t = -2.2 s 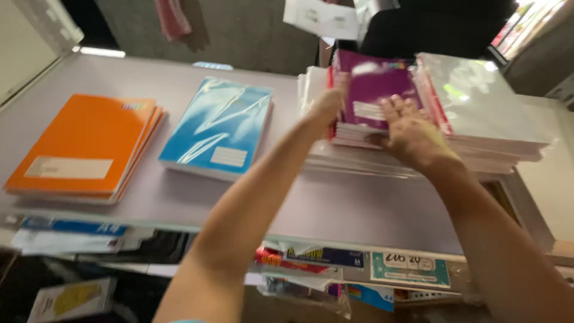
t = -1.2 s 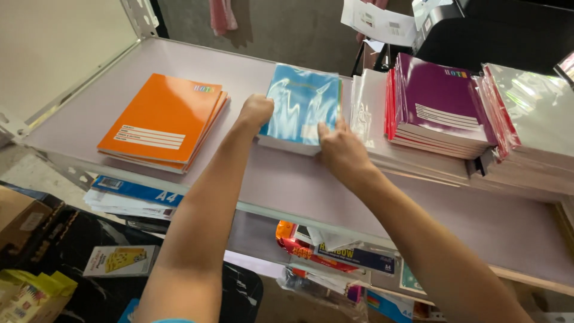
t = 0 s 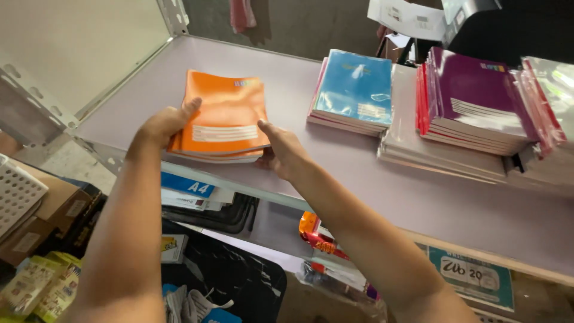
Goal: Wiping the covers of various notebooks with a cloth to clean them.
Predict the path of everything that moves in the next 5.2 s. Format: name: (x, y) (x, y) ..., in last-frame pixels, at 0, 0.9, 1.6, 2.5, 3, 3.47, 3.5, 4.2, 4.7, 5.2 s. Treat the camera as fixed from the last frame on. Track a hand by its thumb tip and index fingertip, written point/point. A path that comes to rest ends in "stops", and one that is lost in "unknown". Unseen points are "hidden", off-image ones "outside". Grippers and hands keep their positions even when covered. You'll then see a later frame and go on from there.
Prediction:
stack of orange notebooks: (222, 115) (334, 117) (329, 118) (321, 120) (375, 28) (373, 70) (374, 71) (381, 74) (378, 83) hidden
striped white cloth: (190, 307) (190, 307) (190, 307) (190, 307) (190, 307) (190, 307) (190, 307) (190, 307) (190, 307) outside
left hand: (200, 103)/(195, 127) (294, 136)/(284, 108) (296, 152)/(278, 113) (279, 163)/(268, 138) (328, 77)/(329, 75) (350, 81)/(339, 97) (350, 82)/(338, 97) (351, 81)/(340, 76) (304, 116)/(289, 93) outside
right hand: (262, 122)/(258, 135) (353, 159)/(356, 143) (347, 171)/(354, 153) (335, 172)/(340, 159) (391, 80)/(388, 77) (398, 86)/(397, 92) (398, 87)/(397, 93) (407, 89)/(403, 92) (302, 126)/(313, 91) (168, 315)/(151, 288)

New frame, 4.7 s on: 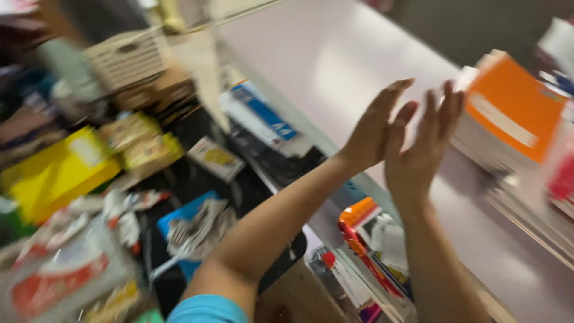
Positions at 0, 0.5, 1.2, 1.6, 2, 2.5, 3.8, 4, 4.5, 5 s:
striped white cloth: (201, 230) (214, 231) (212, 208) (231, 246) (202, 228) (212, 221) (204, 209) (212, 222) (258, 212) (233, 228)
blue notebook: (190, 235) (190, 235) (199, 249) (202, 239) (203, 239) (204, 241) (208, 242) (205, 241) (222, 221) (197, 219)
left hand: (408, 108)/(404, 81) (181, 226)/(165, 219) (201, 272)/(177, 268) (199, 271)/(178, 265) (197, 271)/(178, 267) (195, 271)/(176, 267) (200, 270)/(181, 266) (198, 269)/(180, 264) (212, 248)/(197, 236) (191, 239)/(221, 224)
right hand: (402, 116)/(433, 87) (205, 217)/(203, 189) (179, 230)/(183, 206) (200, 267)/(195, 251) (176, 250)/(173, 235) (195, 242)/(189, 224) (184, 227)/(184, 209) (192, 240)/(192, 214) (239, 226)/(245, 211) (218, 250)/(214, 241)

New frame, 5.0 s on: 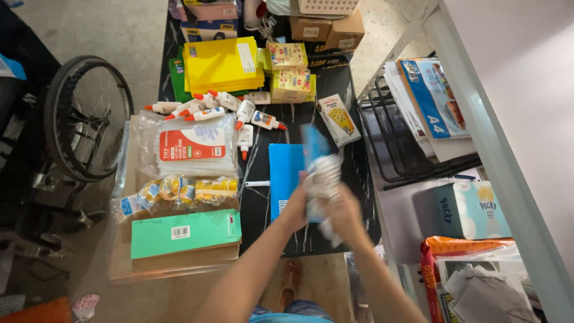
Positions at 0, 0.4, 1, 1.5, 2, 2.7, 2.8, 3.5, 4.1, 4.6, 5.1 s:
striped white cloth: (323, 187) (312, 187) (290, 170) (333, 185) (320, 141) (358, 152) (380, 104) (406, 134) (371, 199) stops
blue notebook: (316, 161) (305, 192) (308, 190) (309, 178) (319, 157) (302, 131) (311, 141) (308, 152) (295, 125) outside (551, 120)
left hand: (304, 174)/(328, 178) (292, 197)/(292, 189) (290, 199)/(288, 191) (290, 188)/(291, 178) (294, 169)/(302, 160) (290, 143)/(292, 138) (304, 158)/(309, 158) (276, 178)/(279, 168) (275, 155)/(274, 149) (504, 80)/(505, 57) (503, 81)/(508, 75)
right hand: (323, 197)/(321, 188) (304, 200)/(310, 177) (290, 186)/(287, 166) (329, 192)/(344, 176) (302, 171)/(310, 146) (340, 141)/(326, 136) (337, 139)/(323, 135) (358, 134)/(367, 128) (334, 160)/(329, 155) (570, 135)/outside (535, 143)/(560, 169)

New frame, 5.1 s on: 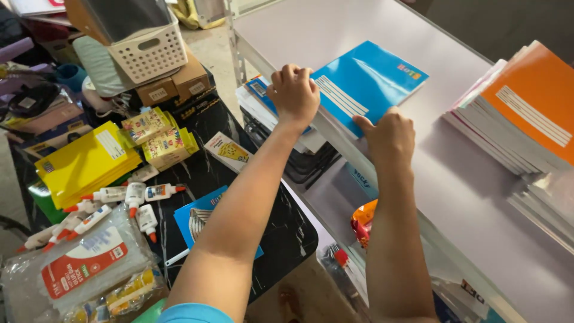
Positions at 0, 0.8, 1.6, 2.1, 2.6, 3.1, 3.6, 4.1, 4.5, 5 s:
striped white cloth: (203, 223) (208, 235) (203, 210) (185, 233) (186, 233) (190, 218) (208, 207) (197, 217) (186, 213) (179, 210)
blue notebook: (368, 87) (307, 110) stops
blue notebook: (211, 229) (211, 229) (205, 235) (208, 235) (209, 232) (209, 233) (204, 236) (195, 227) (201, 222) (200, 218)
left hand: (309, 81)/(309, 75) (185, 240)/(171, 233) (192, 249)/(178, 241) (190, 251)/(177, 243) (191, 250)/(177, 242) (191, 251)/(176, 243) (186, 249)/(178, 245) (179, 241)/(172, 233) stops
right hand: (353, 119)/(382, 128) (202, 260)/(198, 227) (191, 217)/(193, 200) (185, 234)/(182, 214) (184, 241)/(177, 227) (189, 232)/(183, 221) (202, 212)/(201, 199) (195, 218)/(198, 202) (184, 213)/(185, 198) (176, 216)/(176, 199)

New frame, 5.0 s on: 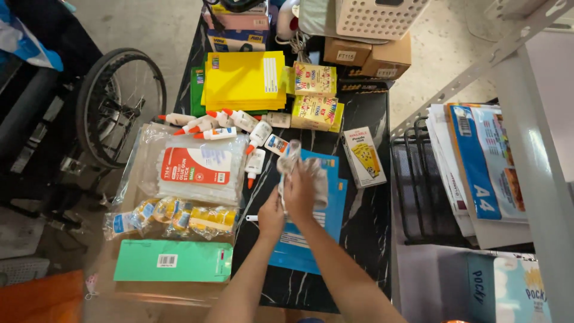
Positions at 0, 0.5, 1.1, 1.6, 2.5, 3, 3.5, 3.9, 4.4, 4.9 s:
striped white cloth: (302, 178) (350, 199) (307, 213) (313, 197) (305, 187) (331, 201) (291, 198) (303, 215) (356, 210) outside
blue notebook: (309, 193) (321, 172) (309, 196) (311, 196) (316, 180) (298, 170) (294, 171) (291, 199) (315, 186) outside
left hand: (281, 196)/(278, 184) (300, 188)/(289, 171) (288, 205)/(288, 191) (290, 205)/(288, 193) (289, 194)/(292, 184) (281, 191)/(280, 166) (258, 177)/(298, 182) (270, 194)/(292, 195) (291, 187)/(295, 168) (550, 164)/(561, 140)
right hand: (291, 176)/(301, 161) (344, 192)/(345, 184) (289, 222)/(304, 196) (299, 206)/(309, 179) (297, 192)/(312, 176) (320, 203)/(323, 191) (287, 194)/(285, 190) (297, 196)/(304, 194) (356, 192)/(359, 180) outside

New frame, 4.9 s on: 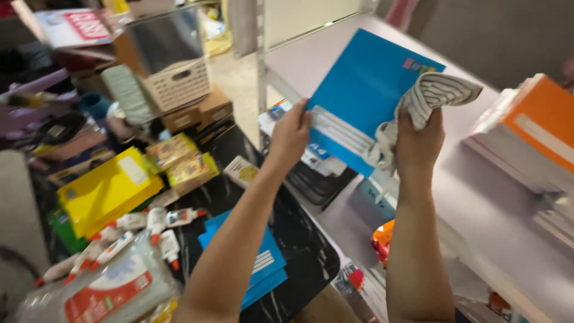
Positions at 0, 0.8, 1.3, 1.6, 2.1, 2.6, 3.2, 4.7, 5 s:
striped white cloth: (422, 106) (311, 116) (242, 242) (254, 231) (252, 202) (245, 203) (215, 244) (251, 223) (215, 200)
blue notebook: (370, 99) (377, 118) stops
blue notebook: (244, 253) (244, 253) (244, 253) (234, 244) (234, 234) (217, 262) (191, 256) (159, 263) (230, 269)
left hand: (309, 113)/(306, 100) (296, 132)/(290, 118) (235, 272)/(210, 259) (241, 259)/(229, 252) (245, 259)/(233, 239) (237, 278)/(227, 254) (224, 269)/(220, 250) (191, 271)/(179, 250) (242, 267)/(250, 256)
right hand: (404, 111)/(413, 99) (313, 136)/(320, 118) (242, 266)/(232, 240) (247, 247)/(250, 225) (242, 217)/(250, 194) (230, 219)/(234, 200) (210, 261)/(203, 242) (244, 230)/(245, 226) (250, 223)/(238, 225)

